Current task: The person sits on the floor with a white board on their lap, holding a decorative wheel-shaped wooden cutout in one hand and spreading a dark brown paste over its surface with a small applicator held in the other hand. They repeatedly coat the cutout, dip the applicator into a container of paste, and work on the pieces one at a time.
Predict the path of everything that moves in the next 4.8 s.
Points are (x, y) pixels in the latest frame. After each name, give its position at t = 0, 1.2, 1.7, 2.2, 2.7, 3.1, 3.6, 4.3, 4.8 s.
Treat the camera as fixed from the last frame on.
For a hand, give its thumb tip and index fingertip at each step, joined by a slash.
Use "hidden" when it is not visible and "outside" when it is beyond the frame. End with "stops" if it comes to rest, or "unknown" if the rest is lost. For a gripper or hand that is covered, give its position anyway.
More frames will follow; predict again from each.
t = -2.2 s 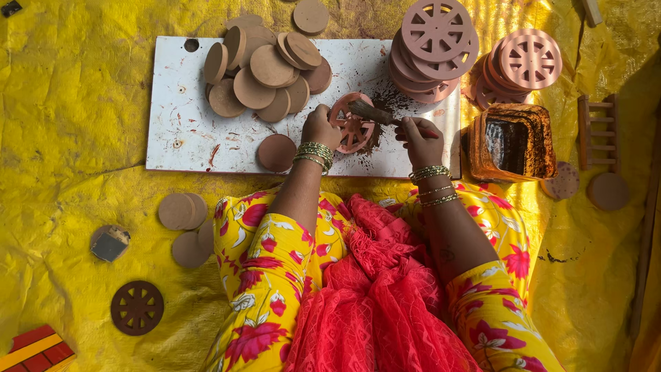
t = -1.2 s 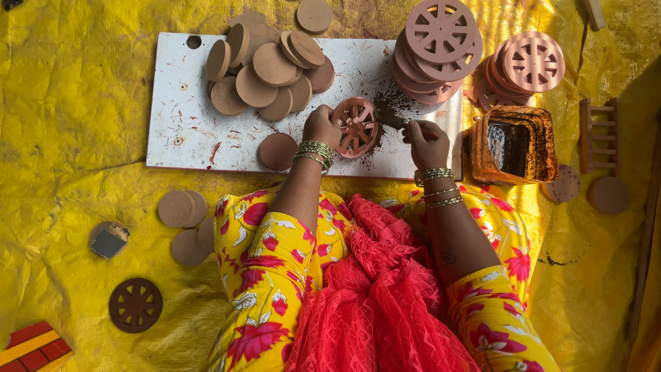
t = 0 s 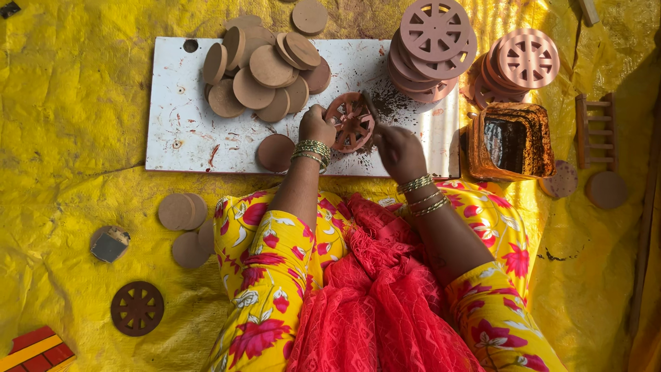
pink spoked wooden wheel cutout: (349, 123) (355, 120) (358, 120) (356, 119) (350, 124) (361, 137) (360, 134) (356, 129) (355, 131)
paintbrush with red handle: (378, 126) (399, 124) (405, 122) (384, 131) (377, 134) (388, 129) (392, 128) (407, 118) (398, 123)
left hand: (334, 116)/(326, 113) (343, 116)/(336, 111) (346, 115)/(337, 111) (342, 112)/(335, 111) (331, 115)/(327, 109) (340, 132)/(337, 121) (345, 121)/(339, 118) (338, 119)/(335, 110) (345, 117)/(336, 115)
right hand: (376, 138)/(375, 128) (409, 120)/(403, 121) (414, 121)/(409, 123) (394, 127)/(389, 131) (387, 129)/(383, 132) (395, 121)/(392, 124) (404, 118)/(400, 122) (415, 112)/(410, 114) (406, 118)/(401, 121)

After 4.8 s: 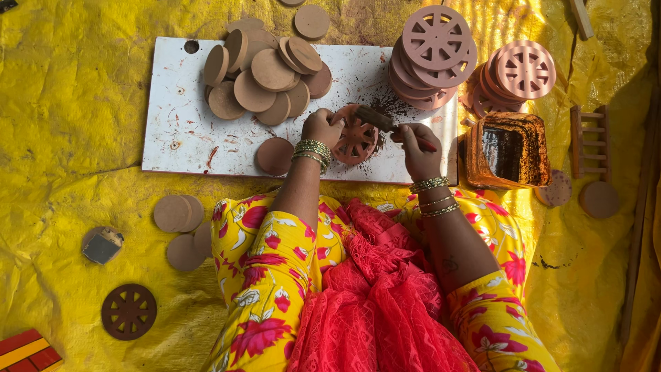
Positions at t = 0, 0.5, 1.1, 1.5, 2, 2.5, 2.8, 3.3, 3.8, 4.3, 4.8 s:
pink spoked wooden wheel cutout: (352, 135) (349, 133) (353, 129) (355, 129) (349, 134) (347, 126) (348, 129) (350, 128) (353, 130) (351, 126) (352, 120)
paintbrush with red handle: (396, 129) (388, 134) (377, 136) (402, 126) (399, 124) (399, 123) (395, 132) (396, 136) (397, 135) (382, 144) (379, 146)
left hand: (342, 121)/(334, 119) (339, 116)/(332, 117) (344, 116)/(336, 116) (347, 118)/(340, 116) (337, 128)/(336, 118) (333, 127)/(325, 113) (330, 129)/(324, 117) (336, 126)/(329, 117) (340, 116)/(333, 118) stops
right hand: (403, 124)/(398, 126) (395, 132)/(392, 132) (377, 146)/(378, 144) (416, 122)/(409, 124) (410, 122)/(404, 121) (414, 118)/(408, 118) (404, 122)/(400, 126) (404, 127)/(399, 131) (405, 123)/(399, 129) (380, 159)/(379, 146) (375, 160)/(375, 147)

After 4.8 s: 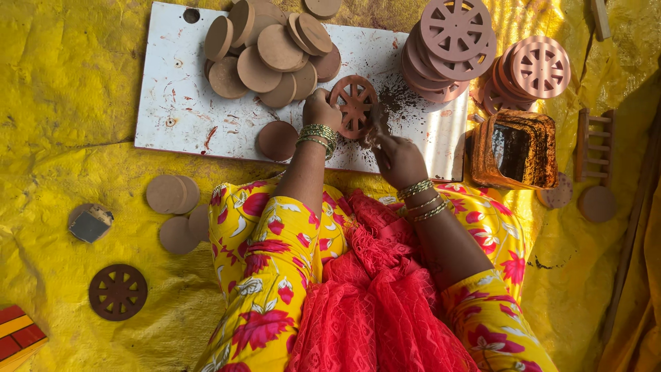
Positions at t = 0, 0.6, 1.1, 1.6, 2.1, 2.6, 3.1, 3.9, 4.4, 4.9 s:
pink spoked wooden wheel cutout: (353, 106) (361, 101) (366, 95) (360, 89) (362, 115) (347, 119) (352, 109) (362, 112) (358, 106) (355, 105)
paintbrush with red handle: (380, 135) (392, 132) (371, 138) (405, 128) (521, 152) (522, 147) (522, 142) (405, 129) (399, 124) (396, 124)
left hand: (338, 100)/(332, 93) (344, 89)/(334, 96) (357, 94)/(343, 99) (348, 90)/(338, 91) (348, 88)/(345, 82) (332, 98)/(331, 91) (335, 94)/(330, 80) (343, 102)/(340, 95) (341, 98)/(336, 93) (340, 97)/(337, 88)
right hand: (374, 149)/(376, 137) (396, 122)/(394, 121) (366, 151)/(368, 140) (411, 117)/(406, 117) (527, 145)/(530, 143) (526, 145)/(529, 141) (527, 137)/(527, 135) (413, 110)/(407, 113) (405, 110)/(401, 111) (399, 110)/(396, 112)

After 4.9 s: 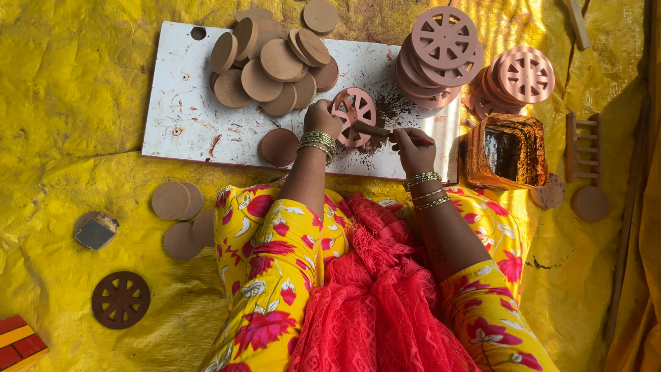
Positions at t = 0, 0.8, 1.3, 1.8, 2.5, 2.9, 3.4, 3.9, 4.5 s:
paintbrush with red handle: (393, 134) (377, 122) (388, 117) (399, 122) (386, 117) (395, 115) (382, 121) (383, 121) (377, 127)
left hand: (338, 111)/(335, 102) (352, 127)/(342, 114) (341, 111)/(337, 112) (339, 110)/(335, 104) (340, 106)/(335, 105) (340, 108)/(335, 103) (332, 121)/(335, 111) (334, 117)/(333, 102) (331, 110)/(329, 105)
right hand: (395, 121)/(392, 124) (382, 116)/(378, 112) (393, 108)/(391, 107) (405, 108)/(404, 108) (394, 110)/(390, 108) (401, 109)/(396, 107) (393, 114)/(390, 113) (389, 116)/(385, 115) (380, 120)/(379, 121)

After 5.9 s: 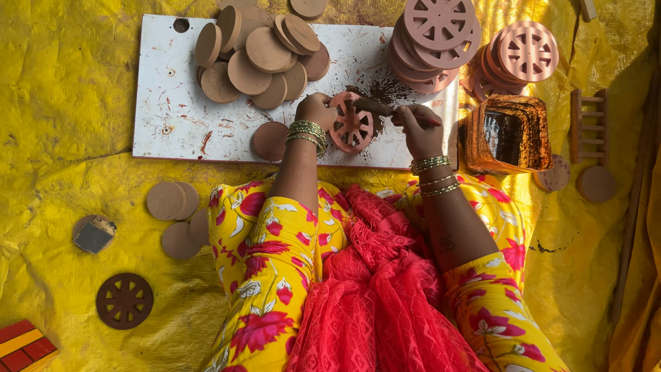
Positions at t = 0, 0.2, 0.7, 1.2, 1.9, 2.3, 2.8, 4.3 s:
left hand: (335, 108)/(334, 101) (335, 110)/(333, 104) (339, 102)/(331, 100) (335, 106)/(330, 96) (329, 99)/(323, 92) (333, 108)/(327, 96) (340, 109)/(330, 105) (341, 119)/(335, 108)

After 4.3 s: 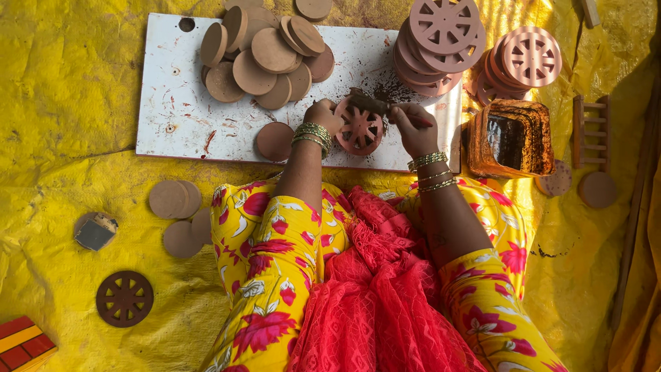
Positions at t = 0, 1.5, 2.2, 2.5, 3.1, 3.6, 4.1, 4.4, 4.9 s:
pink spoked wooden wheel cutout: (358, 125) (353, 110) (353, 103) (350, 99) (354, 101) stops
paintbrush with red handle: (390, 111) (392, 126) (400, 113) (383, 143) (372, 149) (397, 128) (399, 122) (394, 126) (393, 127)
left hand: (343, 121)/(337, 109) (339, 116)/(324, 101) (339, 107)/(325, 94) (338, 107)/(323, 93) (345, 113)/(331, 102) (343, 97)/(338, 87) (342, 96)/(339, 84) (341, 97)/(340, 88) (340, 100)/(338, 91)
right hand: (395, 103)/(393, 103) (391, 128)/(393, 126) (393, 114)/(397, 112) (385, 138)/(385, 142) (373, 148)/(372, 151) (402, 118)/(398, 125) (405, 107)/(400, 114) (402, 114)/(398, 123) (398, 110)/(392, 122)

